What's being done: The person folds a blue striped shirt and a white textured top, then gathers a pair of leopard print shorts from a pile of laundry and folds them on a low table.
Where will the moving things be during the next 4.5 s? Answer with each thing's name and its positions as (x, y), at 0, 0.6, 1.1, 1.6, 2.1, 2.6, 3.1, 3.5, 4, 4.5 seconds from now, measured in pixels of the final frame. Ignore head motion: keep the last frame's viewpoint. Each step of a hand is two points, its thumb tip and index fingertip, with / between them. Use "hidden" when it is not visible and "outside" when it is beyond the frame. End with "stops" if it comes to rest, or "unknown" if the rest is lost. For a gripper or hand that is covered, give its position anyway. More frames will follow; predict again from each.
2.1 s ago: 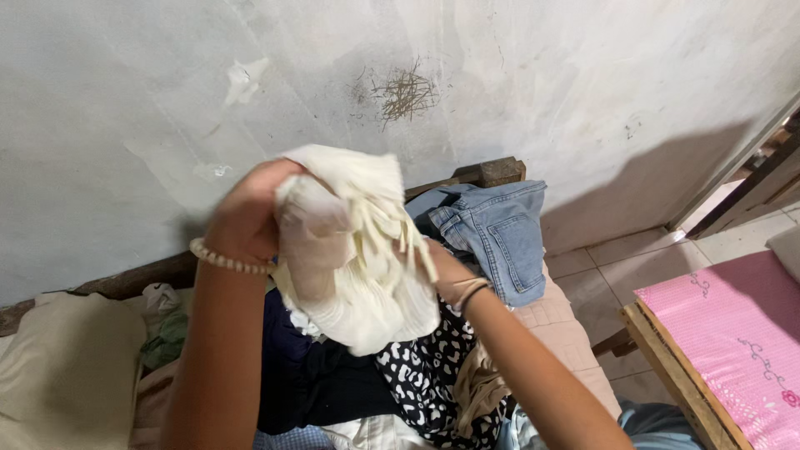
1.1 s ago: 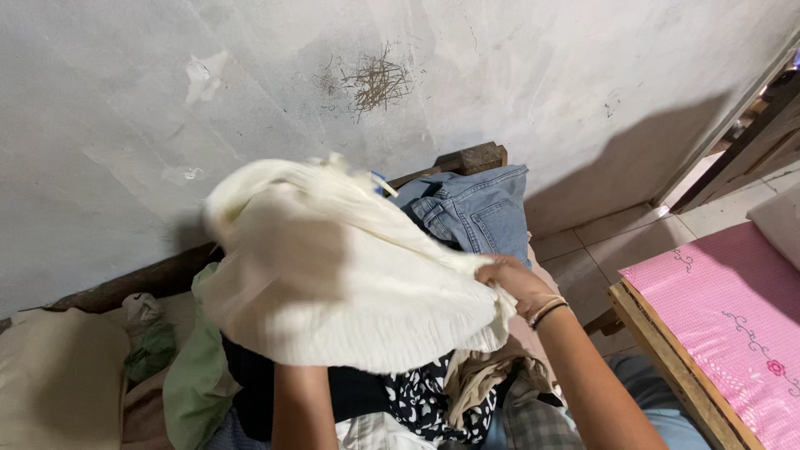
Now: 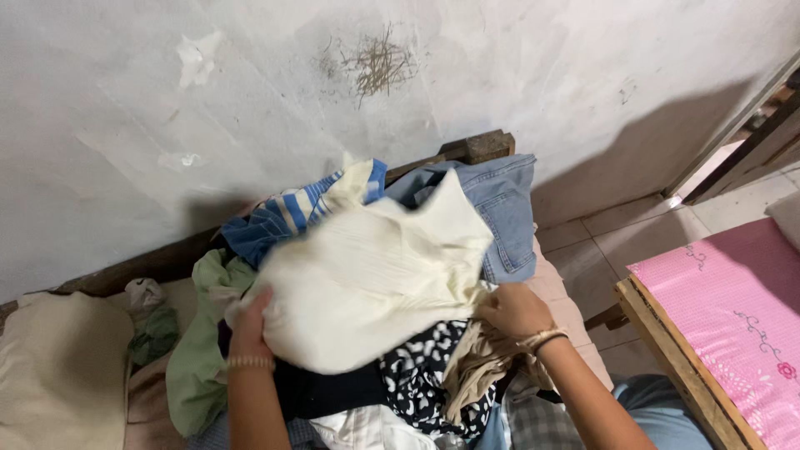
white textured top: (369, 278) (364, 305) (384, 311) (391, 322) (389, 315) (408, 305) (362, 162) (310, 184) (339, 298) (374, 337)
left hand: (281, 286)/(276, 292) (262, 332)/(266, 342) (274, 326)/(278, 333) (271, 327)/(269, 335) (265, 320)/(273, 332) (367, 306)/(362, 295) (239, 122)/(258, 136) (211, 242)/(202, 249) (195, 307)/(210, 310) (282, 253)/(282, 254)
right hand: (482, 305)/(491, 309) (419, 298)/(436, 270) (460, 234)/(469, 235) (391, 370)/(380, 345) (391, 359)/(391, 352) (451, 307)/(457, 296) (466, 111)/(468, 110) (453, 251)/(446, 232) (458, 307)/(459, 313) (450, 288)/(467, 247)

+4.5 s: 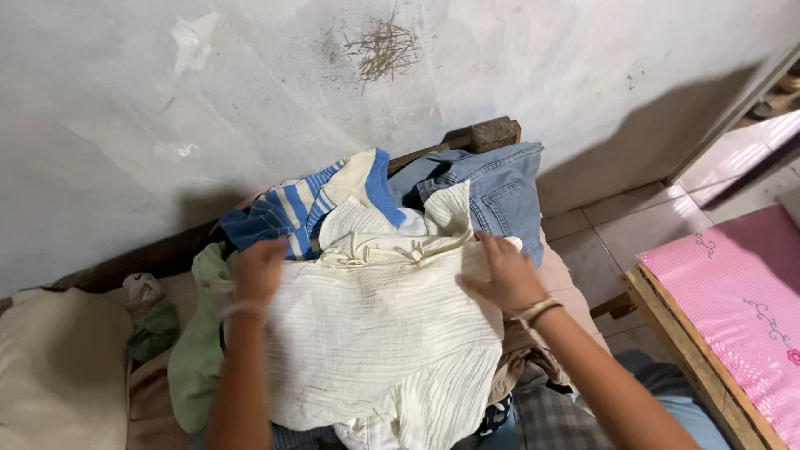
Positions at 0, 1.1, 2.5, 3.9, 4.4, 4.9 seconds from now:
white textured top: (381, 331) (379, 293) (414, 277) (425, 292) (424, 289) (445, 284)
left hand: (283, 244)/(283, 244) (256, 291)/(232, 286) (331, 168)/(338, 166) (432, 379)/(436, 321) (444, 384)/(438, 320) (388, 316)/(382, 289)
right hand: (460, 280)/(478, 237) (466, 213)/(456, 212) (508, 261)/(495, 248) (440, 386)/(446, 318) (461, 339)/(453, 309) (470, 343)/(485, 290)

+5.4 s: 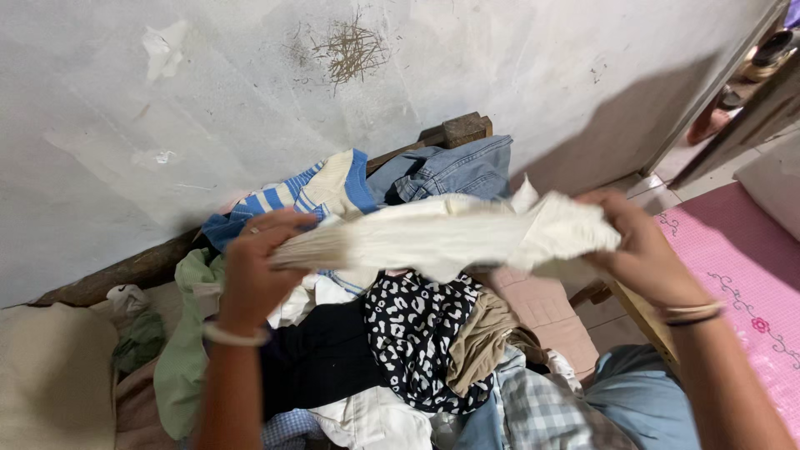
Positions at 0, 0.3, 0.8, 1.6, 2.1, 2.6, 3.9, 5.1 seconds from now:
white textured top: (438, 238) (466, 278) (463, 284) outside outside outside outside outside
left hand: (311, 259)/(308, 234) (266, 224)/(296, 217) (377, 281)/(376, 272) (637, 235)/(640, 233) (638, 333)/(622, 320) (587, 322)/(583, 318) (536, 310)/(538, 309) (557, 321)/(561, 320)
right hand: (580, 256)/(573, 221) (606, 205)/(574, 206) (555, 322)/(570, 317) outside outside outside outside outside

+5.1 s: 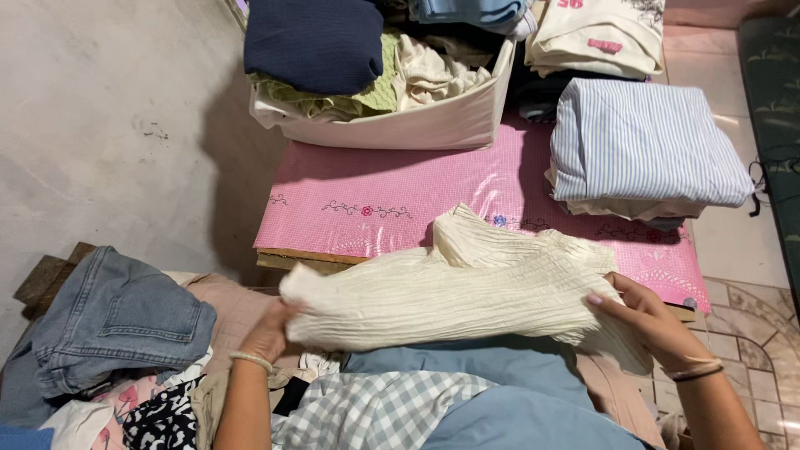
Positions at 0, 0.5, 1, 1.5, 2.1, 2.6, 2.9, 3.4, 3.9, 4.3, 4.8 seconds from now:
white textured top: (469, 290) (437, 228) (469, 238) (429, 139) (442, 217) (441, 218) (439, 218) (435, 221) (437, 226) (434, 222) (433, 211)
left hand: (302, 305)/(310, 298) (191, 201)/(195, 193) (195, 222)/(212, 228) (193, 105)/(185, 88) (306, 258)/(307, 249) (299, 245)/(304, 230) (369, 246)/(346, 212) (363, 257)/(339, 242) (359, 257)/(337, 250) (314, 175)/(325, 162) (274, 183)/(275, 169)
right hand: (597, 299)/(586, 286) (661, 160)/(639, 142) (714, 142)/(709, 103) outside (562, 278)/(547, 260) (503, 273)/(505, 240) (477, 267)/(478, 226) (480, 274)/(483, 232) (482, 271)/(484, 250) (500, 151)/(515, 150) (537, 153)/(553, 141)

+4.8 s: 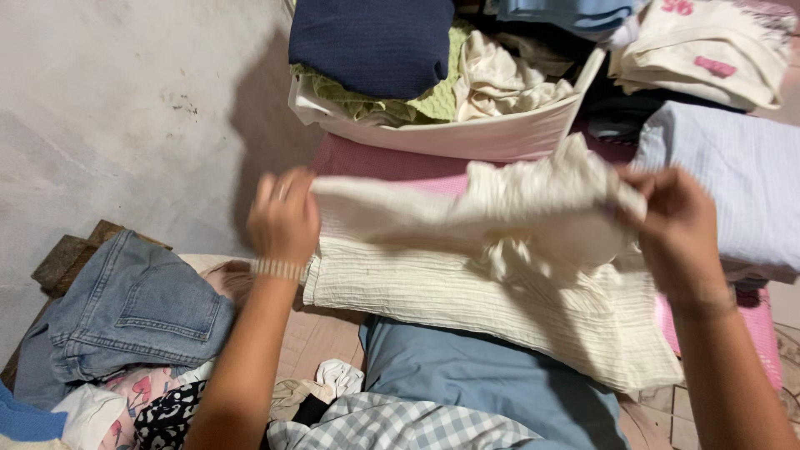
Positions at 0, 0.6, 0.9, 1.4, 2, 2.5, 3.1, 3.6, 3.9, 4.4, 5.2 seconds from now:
white textured top: (481, 256) (480, 299) (480, 297) (484, 293) (466, 282) (452, 244) (458, 241) (459, 232) (449, 231) (441, 256) (446, 240)
left hand: (306, 196)/(309, 181) (305, 272)/(303, 256) (307, 266)/(301, 253) (332, 255)/(328, 234) (299, 231)/(311, 218) (296, 195)/(272, 178) (432, 239)/(432, 234) (481, 227)/(458, 182) (480, 285)/(474, 261) (441, 263)/(425, 256) (417, 208)/(412, 212)
right hand: (616, 209)/(640, 199) (569, 288)/(565, 278) (590, 272)/(595, 261) (563, 290)/(583, 260) (584, 240)/(582, 230) (590, 216)/(589, 177) (532, 298)/(542, 255) (526, 305)/(538, 267) (530, 234)/(518, 183) (551, 259)/(543, 244) (554, 239)/(545, 232)

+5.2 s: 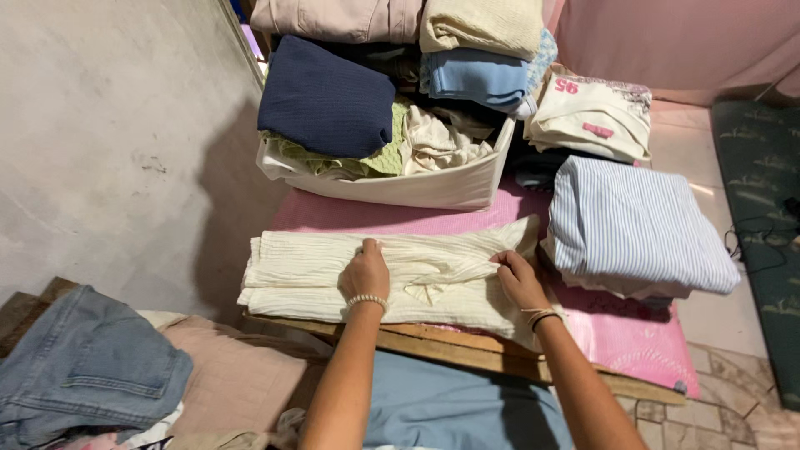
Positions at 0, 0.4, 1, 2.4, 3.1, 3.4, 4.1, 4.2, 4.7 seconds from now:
white textured top: (406, 275) (407, 281) (410, 291) (465, 279) (475, 284) (470, 284) (462, 294) (454, 294) (418, 299)
left hand: (378, 246)/(373, 249) (379, 253)/(375, 259) (287, 301)/(235, 314) (368, 303)/(366, 259) (415, 312)/(420, 254) (424, 300)/(404, 253) (377, 294)/(380, 292) (372, 300)/(375, 297) (330, 319)/(327, 312)
right hand: (502, 269)/(494, 263) (496, 271)/(494, 267) (390, 299)/(392, 268) (382, 295)/(378, 269) (426, 316)/(428, 302) (410, 296)/(414, 260) (419, 307)/(421, 275) (412, 315)/(413, 282) (436, 350)/(438, 304)

